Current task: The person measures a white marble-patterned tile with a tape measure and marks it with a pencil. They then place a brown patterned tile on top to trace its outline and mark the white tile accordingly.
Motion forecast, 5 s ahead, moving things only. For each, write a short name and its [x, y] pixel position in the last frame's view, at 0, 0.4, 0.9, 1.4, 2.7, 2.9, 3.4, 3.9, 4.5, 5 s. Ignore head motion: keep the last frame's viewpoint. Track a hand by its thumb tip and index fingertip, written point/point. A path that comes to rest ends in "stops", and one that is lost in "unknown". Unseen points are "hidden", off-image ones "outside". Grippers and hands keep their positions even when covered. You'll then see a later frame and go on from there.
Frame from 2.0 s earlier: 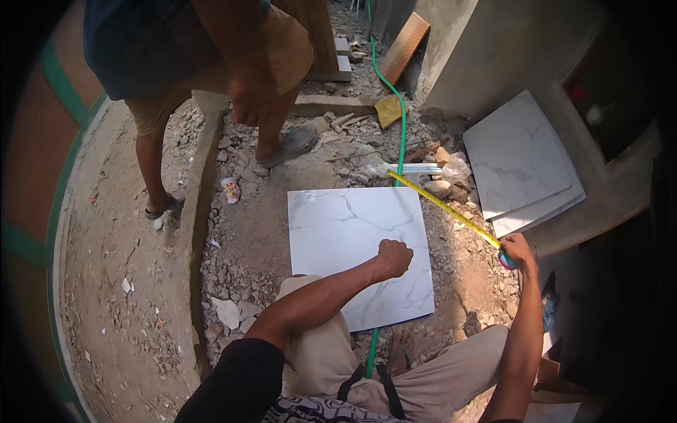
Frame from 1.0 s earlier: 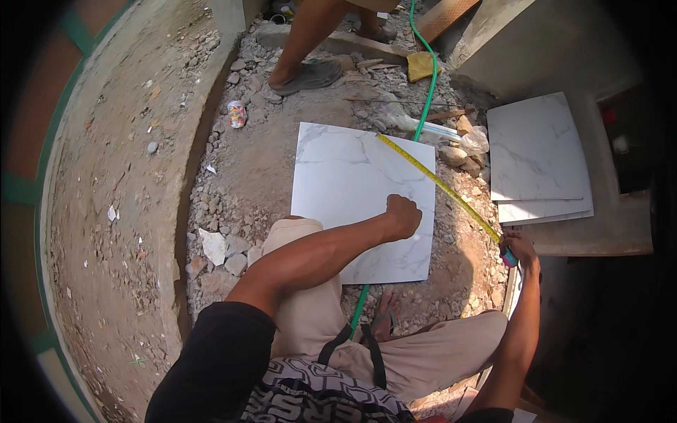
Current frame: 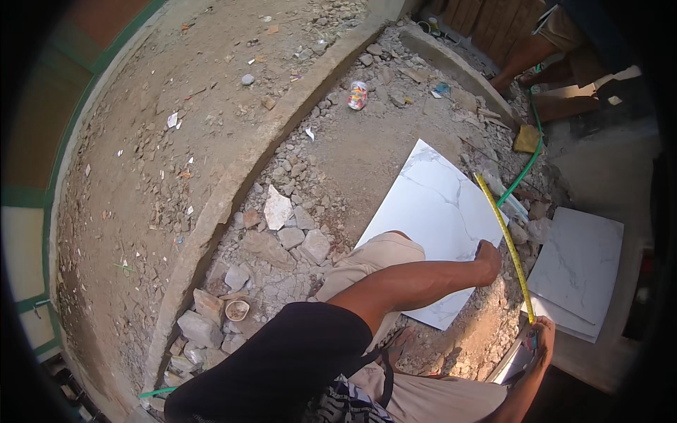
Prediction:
teal tape measure with yellow blade: [533, 338] [562, 300] [558, 262] [564, 277] [565, 288] [578, 292] [543, 274] [511, 248] [510, 261] [507, 261]
left hand: [481, 275]/[483, 269] [495, 261]/[493, 254] [494, 247]/[495, 231] [494, 239]/[493, 236] [494, 262]/[492, 255] [491, 263]/[490, 258] [477, 212]/[465, 199] [388, 147]/[373, 142] [405, 132]/[396, 131] [404, 141]/[391, 136]
right hand: [534, 326]/[532, 326] [561, 282]/[559, 283] [555, 257]/[551, 258] [565, 281]/[562, 285] [564, 273]/[563, 275] [579, 276]/[577, 280] [540, 262]/[539, 261] [509, 239]/[507, 237] [512, 250]/[511, 249] [509, 250]/[507, 249]

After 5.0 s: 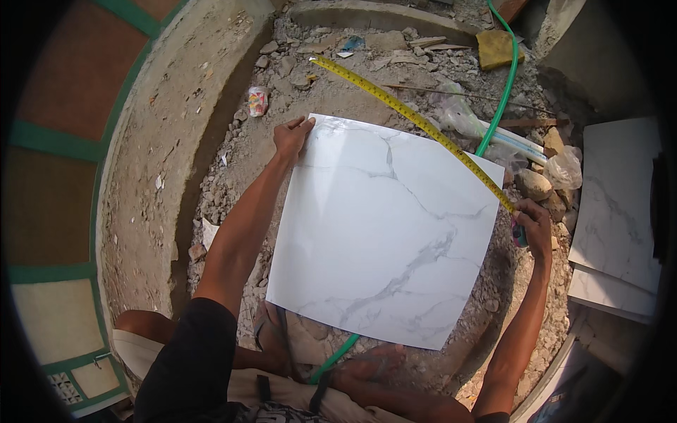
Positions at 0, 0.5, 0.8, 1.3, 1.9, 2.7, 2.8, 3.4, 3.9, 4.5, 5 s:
teal tape measure with yellow blade: [519, 233] [520, 236] [519, 230] [511, 211] [508, 201] [505, 193] [502, 192] [503, 190] [504, 190] [514, 194] [514, 194]
left hand: [313, 123]/[305, 124] [297, 108]/[270, 106] [327, 165]/[323, 137] [287, 126]/[287, 128] [298, 119]/[296, 122] [469, 167]/[470, 161] [470, 167]/[470, 161] [472, 168]/[474, 163] [483, 171]/[483, 167] [485, 173]/[484, 169] [487, 175]/[488, 174]
right hand: [518, 214]/[516, 213] [519, 217]/[517, 217] [519, 211]/[517, 212] [505, 198]/[503, 196] [505, 188]/[503, 182] [501, 183]/[502, 178] [500, 182]/[501, 177] [498, 184]/[500, 178] [513, 178]/[515, 170] [498, 190]/[497, 188] [501, 191]/[503, 184]

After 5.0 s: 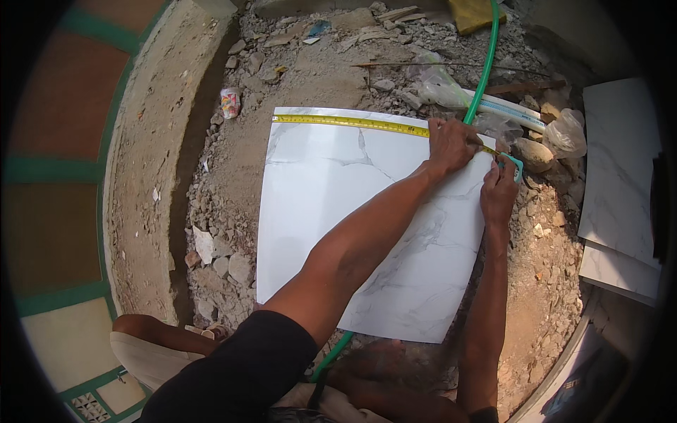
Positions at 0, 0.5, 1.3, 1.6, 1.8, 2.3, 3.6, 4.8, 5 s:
right hand: [495, 166]/[497, 158] [492, 162]/[488, 167] [488, 162]/[487, 168] [488, 160]/[486, 165] [487, 159]/[486, 166] [486, 160]/[486, 158] [486, 160]/[485, 162] stops

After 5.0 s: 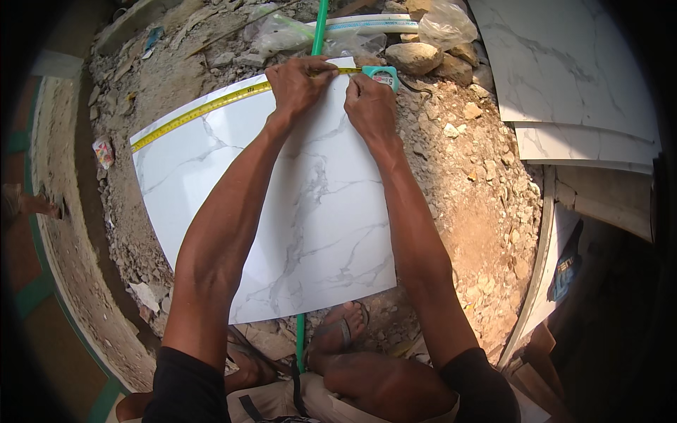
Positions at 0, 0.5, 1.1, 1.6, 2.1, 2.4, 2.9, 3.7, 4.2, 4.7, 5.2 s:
teal tape measure with yellow blade: [381, 78] [381, 78] [381, 78] [381, 78] [373, 87] [366, 84] [393, 149] [399, 283] [416, 276] stops
short pencil: [350, 78] [351, 79] [350, 79] [398, 59] hidden hidden hidden hidden hidden hidden hidden
left hand: [335, 71]/[331, 68] [333, 73]/[330, 68] [335, 71]/[330, 67] [333, 74]/[330, 69] [273, 86]/[269, 83] [253, 96]/[249, 90] [244, 159]/[238, 156] [308, 295]/[302, 291] [207, 305]/[206, 303] [322, 287]/[318, 271] [375, 280]/[379, 275]
right hand: [353, 83]/[354, 88] [353, 83]/[354, 90] [352, 82]/[352, 89] [395, 64]/[399, 53] [362, 88]/[365, 70] [366, 93]/[363, 77] [406, 144]/[395, 140] [393, 277]/[393, 273] [414, 268]/[414, 265] [407, 267]/[414, 264] [408, 274]/[413, 269]

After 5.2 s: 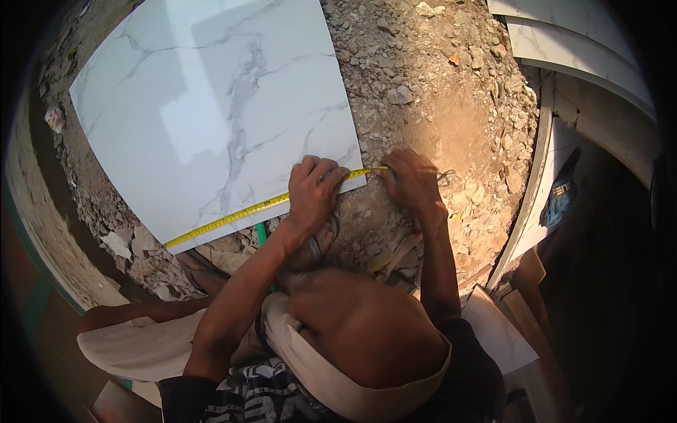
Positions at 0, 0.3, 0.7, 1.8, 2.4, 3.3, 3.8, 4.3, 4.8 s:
right hand: [382, 172]/[388, 167] [385, 171]/[391, 159] [365, 192]/[367, 182] [362, 189]/[362, 184] [364, 188]/[366, 181] [360, 191]/[362, 184] stops

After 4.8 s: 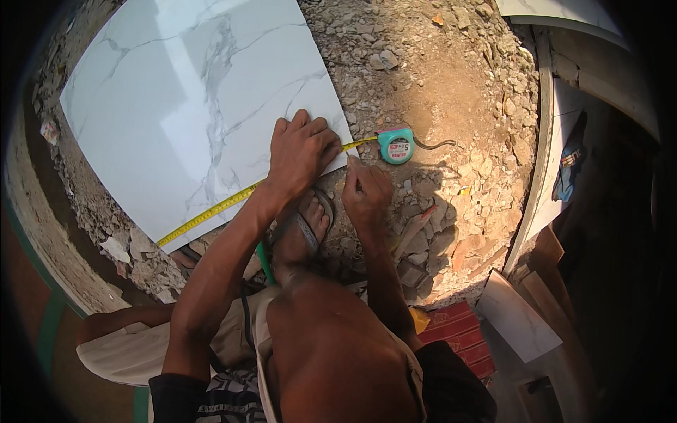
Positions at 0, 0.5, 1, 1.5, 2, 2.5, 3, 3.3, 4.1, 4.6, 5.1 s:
teal tape measure with yellow blade: [397, 145] [397, 145] [397, 145] [397, 145] [397, 145] [397, 145] [397, 145] [397, 145] [392, 144] [383, 158] [386, 126]
left hand: [334, 150]/[333, 146] [334, 151]/[333, 146] [333, 150]/[334, 146] [333, 150]/[334, 146] [333, 150]/[333, 147] [334, 150]/[333, 146] [333, 149]/[332, 147] [334, 149]/[332, 145] [333, 158]/[327, 151] [333, 174]/[335, 162] [339, 107]/[353, 86]
right hand: [354, 165]/[353, 158] [355, 167]/[352, 159] [354, 168]/[353, 160] [355, 167]/[354, 159] [355, 168]/[353, 160] [355, 170]/[354, 162] [355, 169]/[353, 161] [355, 169]/[353, 162] [384, 173]/[385, 166] [386, 182]/[379, 174] [396, 146]/[392, 132]

